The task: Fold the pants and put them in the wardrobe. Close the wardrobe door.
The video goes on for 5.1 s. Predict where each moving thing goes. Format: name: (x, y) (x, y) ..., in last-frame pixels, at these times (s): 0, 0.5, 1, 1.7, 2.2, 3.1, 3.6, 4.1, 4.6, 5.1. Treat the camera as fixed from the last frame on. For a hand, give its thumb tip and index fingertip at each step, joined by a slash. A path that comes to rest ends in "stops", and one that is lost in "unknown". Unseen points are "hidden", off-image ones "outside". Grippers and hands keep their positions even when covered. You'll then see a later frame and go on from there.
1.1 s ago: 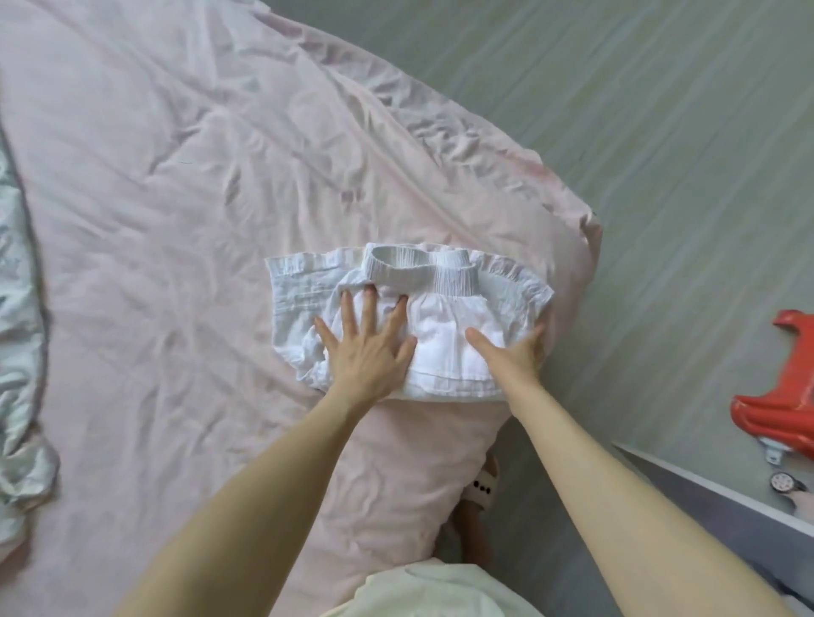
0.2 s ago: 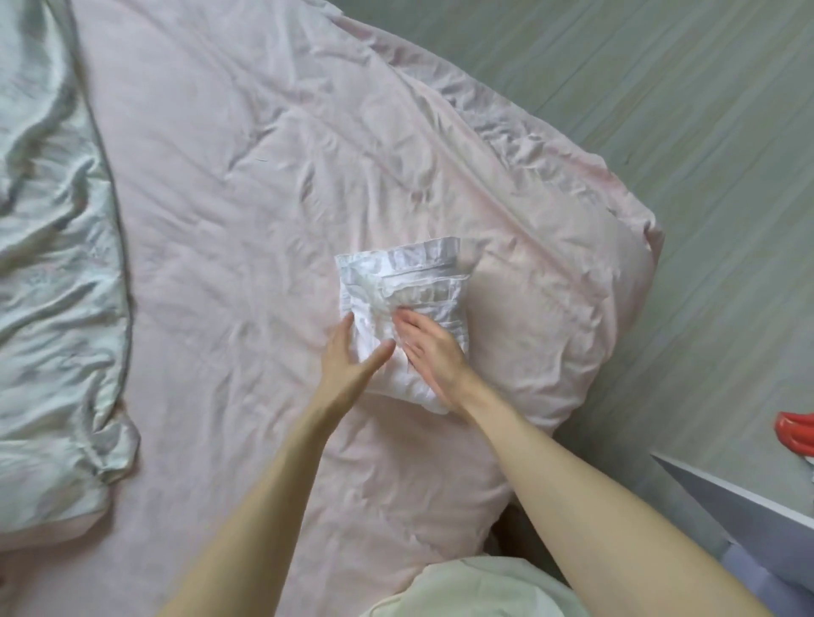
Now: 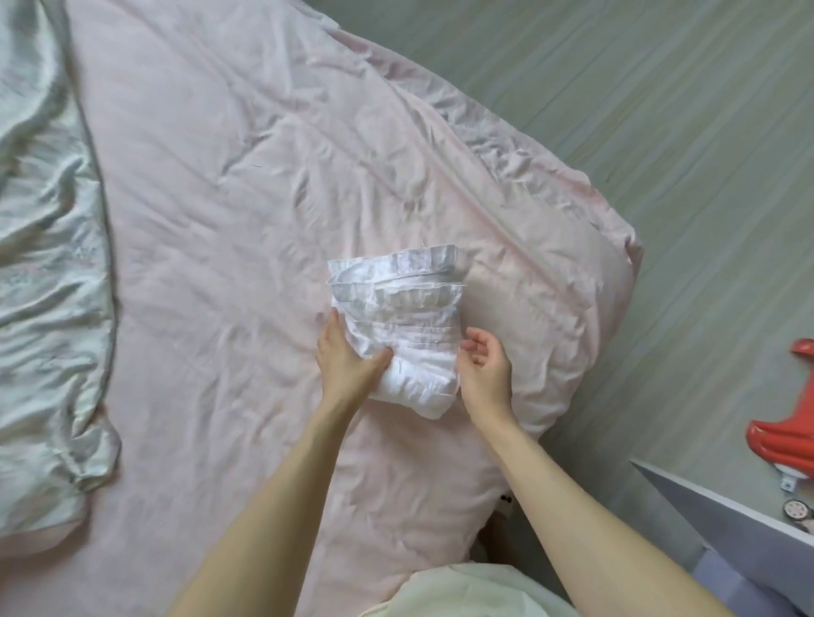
white ruffled shorts: (401, 328) (507, 282) hidden hidden hidden hidden hidden hidden hidden hidden
left hand: (388, 348)/(336, 306) (515, 327)/(508, 288) unknown
right hand: (461, 352)/(462, 333) (603, 334)/(549, 326) unknown

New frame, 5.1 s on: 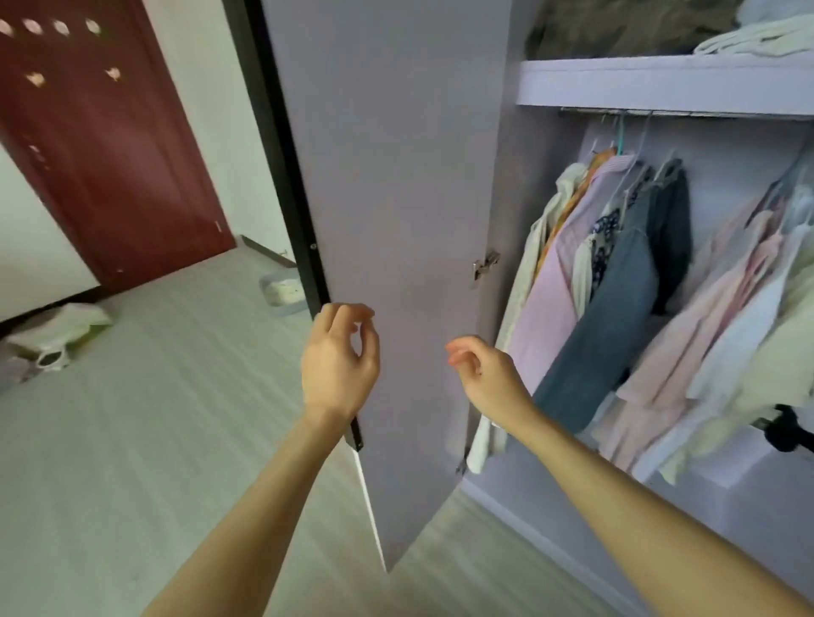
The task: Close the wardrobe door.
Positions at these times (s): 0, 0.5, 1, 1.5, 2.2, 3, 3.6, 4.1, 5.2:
wardrobe door with black edge handle: (394, 267) (388, 271) (551, 255) (613, 175) (603, 206) stops
left hand: (366, 321)/(372, 312) (311, 298)/(312, 278) (600, 337)/(620, 293) (695, 282)/(716, 235) (783, 391)/(806, 347) unknown
right hand: (464, 361)/(446, 350) (393, 377)/(384, 347) (599, 398)/(625, 339) (700, 339)/(733, 290) (811, 466)/(790, 441) outside outside (812, 315)/outside outside

